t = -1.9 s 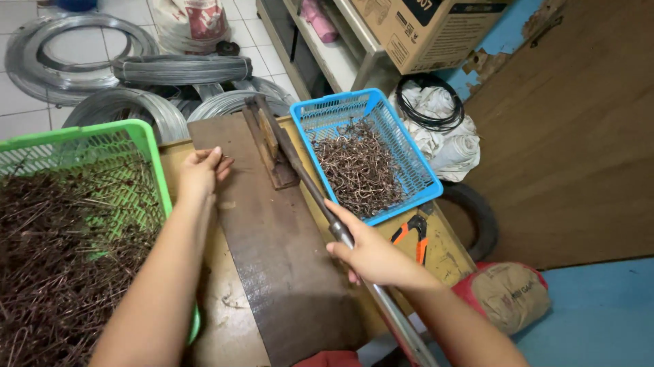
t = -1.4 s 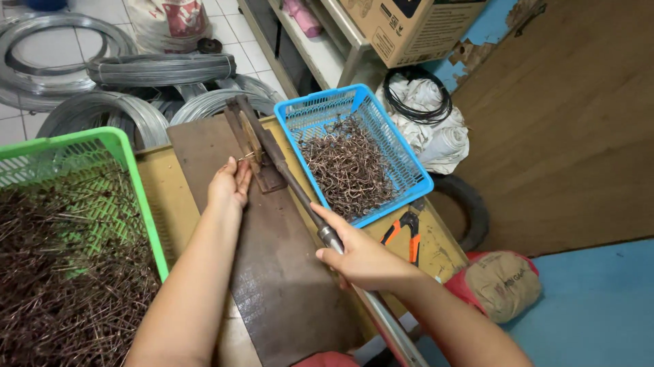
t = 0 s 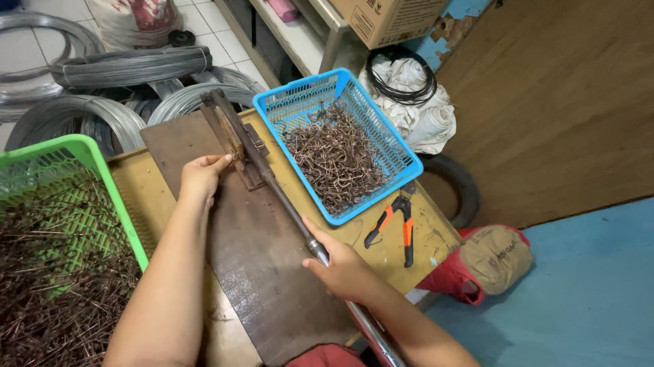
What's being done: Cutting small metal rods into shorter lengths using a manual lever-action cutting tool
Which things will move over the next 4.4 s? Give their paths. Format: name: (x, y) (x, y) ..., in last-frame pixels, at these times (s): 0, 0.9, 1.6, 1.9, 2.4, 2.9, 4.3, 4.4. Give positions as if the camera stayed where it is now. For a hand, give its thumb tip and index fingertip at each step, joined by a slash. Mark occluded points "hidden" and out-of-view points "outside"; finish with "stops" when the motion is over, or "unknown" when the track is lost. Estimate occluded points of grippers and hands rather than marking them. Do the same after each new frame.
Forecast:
long steel cutter lever: (314, 245) (309, 247) (309, 246) (310, 247) (311, 248) (309, 245) (315, 220) (316, 224)
left hand: (233, 154)/(228, 159) (331, 198)/(331, 157) (332, 202)/(332, 168) (332, 200)/(331, 167) (328, 197)/(334, 159) (330, 195)/(333, 156) (226, 155)/(227, 154) (228, 162)/(229, 161)
right hand: (308, 261)/(304, 216) (305, 263)/(307, 222) (311, 259)/(314, 253) (311, 262)/(317, 255) (311, 262)/(315, 257) (312, 258)/(316, 253) (312, 242)/(311, 202) (313, 245)/(312, 205)

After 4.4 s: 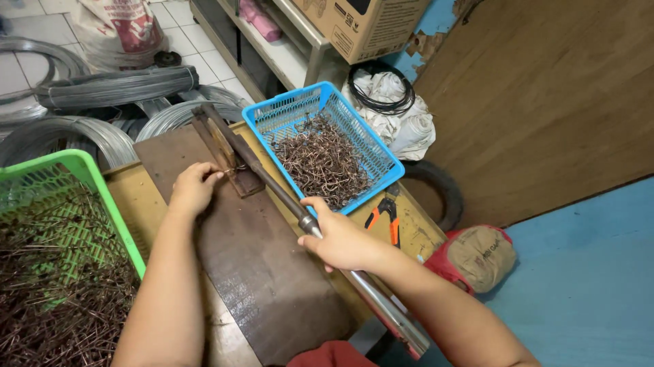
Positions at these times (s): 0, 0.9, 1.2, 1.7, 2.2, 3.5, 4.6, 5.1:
long steel cutter lever: (308, 223) (307, 248) (306, 249) (305, 251) (302, 253) (300, 246) stops
small bent copper-colored rod: (230, 171) (235, 212) (253, 187) hidden hidden hidden hidden hidden
small bent copper-colored rod: hidden hidden hidden hidden hidden (100, 241) (97, 221) (179, 158)
left hand: (220, 173)/(221, 172) (226, 207)/(222, 211) (238, 165)/(260, 161) (202, 182)/(211, 185) (92, 251)/(38, 232) (98, 239)/(100, 239) (91, 217)/(90, 209) (170, 144)/(163, 149)
right hand: (306, 243)/(303, 206) (303, 262)/(305, 235) (302, 263)/(305, 237) (304, 260)/(292, 224) (300, 263)/(290, 226) stops

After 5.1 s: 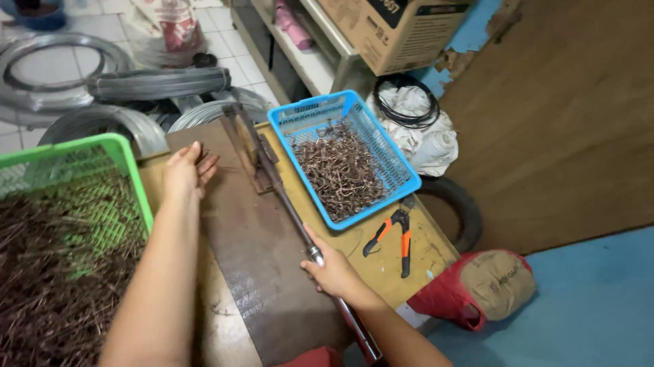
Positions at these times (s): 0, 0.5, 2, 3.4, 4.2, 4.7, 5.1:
small bent copper-colored rod: (204, 154) (235, 163) (249, 165) (253, 164) (253, 160) stops
left hand: (198, 141)/(191, 145) (214, 153)/(210, 158) (238, 162)/(236, 163) (244, 159)/(237, 166) (250, 154)/(241, 143) (337, 204)/(334, 172) (340, 221)/(340, 187)
right hand: (305, 266)/(303, 226) (304, 258)/(303, 221) (298, 260)/(296, 220) (300, 263)/(299, 222) (302, 263)/(311, 227) (303, 262)/(308, 245) (300, 263)/(312, 253)

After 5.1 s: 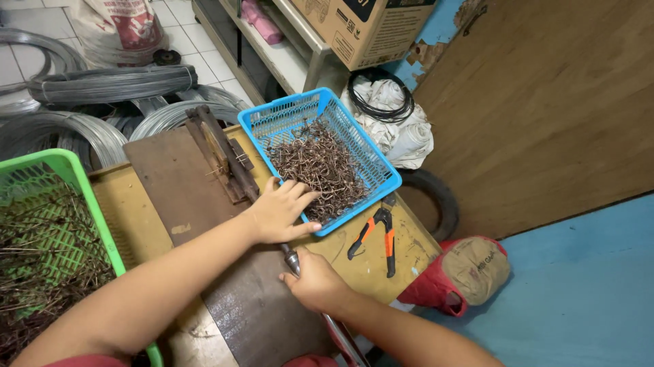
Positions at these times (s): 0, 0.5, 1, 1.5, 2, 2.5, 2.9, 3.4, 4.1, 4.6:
long steel cutter lever: (290, 255) (293, 256) (292, 259) (294, 259) (294, 257) (294, 258) (292, 260) (294, 262) (295, 262) (302, 243)
left hand: (320, 229)/(319, 193) (321, 226)/(319, 194) (319, 228)/(320, 193) (319, 225)/(325, 188) (319, 222)/(324, 185) (222, 174)/(197, 163) (211, 167)/(212, 168) (213, 169)/(213, 169) (213, 169)/(214, 170) (216, 174)/(214, 173)
right hand: (282, 275)/(293, 263) (287, 272)/(292, 263) (294, 274)/(295, 266) (294, 273)/(291, 257) (294, 267)/(294, 260) (292, 270)/(296, 264) (285, 274)/(293, 265) (285, 278)/(289, 248) (284, 278)/(290, 250) (296, 263)/(295, 219)

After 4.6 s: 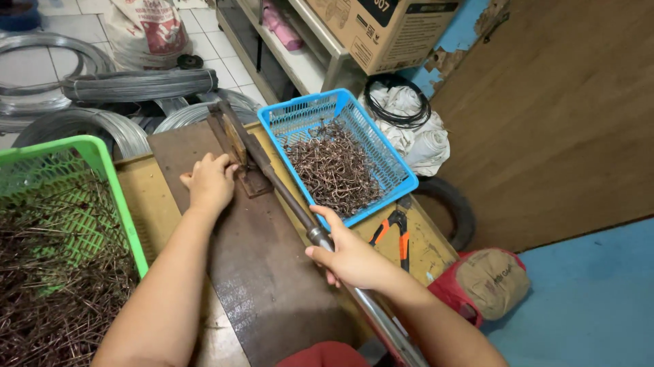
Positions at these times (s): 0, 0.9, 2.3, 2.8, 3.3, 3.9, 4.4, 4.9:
long steel cutter lever: (317, 233) (313, 254) (306, 256) (304, 253) (305, 253) (306, 254) (310, 253) (310, 226)
small bent copper-colored rod: (242, 167) (256, 199) hidden hidden hidden hidden hidden hidden
small bent copper-colored rod: hidden hidden hidden hidden (84, 219) (81, 218) (149, 184) (224, 164)
left hand: (234, 168)/(232, 167) (245, 205)/(249, 204) (121, 231)/(87, 226) (118, 246)/(112, 247) (81, 215)/(80, 222) (73, 217)/(78, 202) (152, 183)/(157, 175) (216, 167)/(219, 169)
right hand: (310, 252)/(310, 210) (307, 266)/(307, 239) (300, 267)/(295, 228) (297, 264)/(292, 224) (296, 263)/(293, 225) (298, 264)/(294, 225) (304, 270)/(298, 224) (305, 250)/(306, 191)

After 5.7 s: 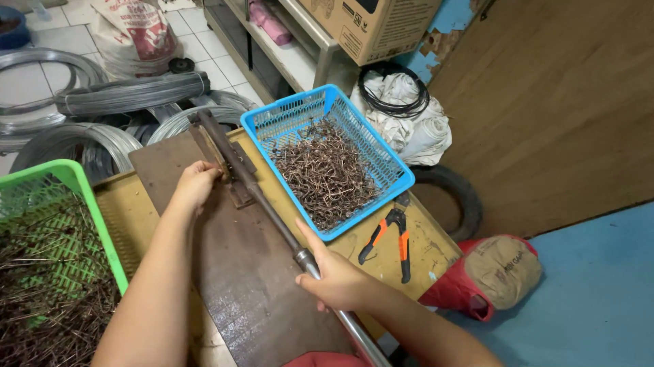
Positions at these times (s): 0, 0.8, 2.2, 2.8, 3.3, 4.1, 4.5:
left hand: (220, 173)/(221, 170) (210, 173)/(208, 178) (220, 176)/(221, 176) (213, 171)/(214, 167) (233, 155)/(230, 144) (335, 218)/(332, 181) (334, 222)/(333, 181)
right hand: (300, 279)/(298, 217) (295, 280)/(295, 231) (291, 282)/(291, 239) (292, 286)/(302, 242) (285, 296)/(299, 251) (291, 280)/(305, 266) (297, 277)/(308, 269)

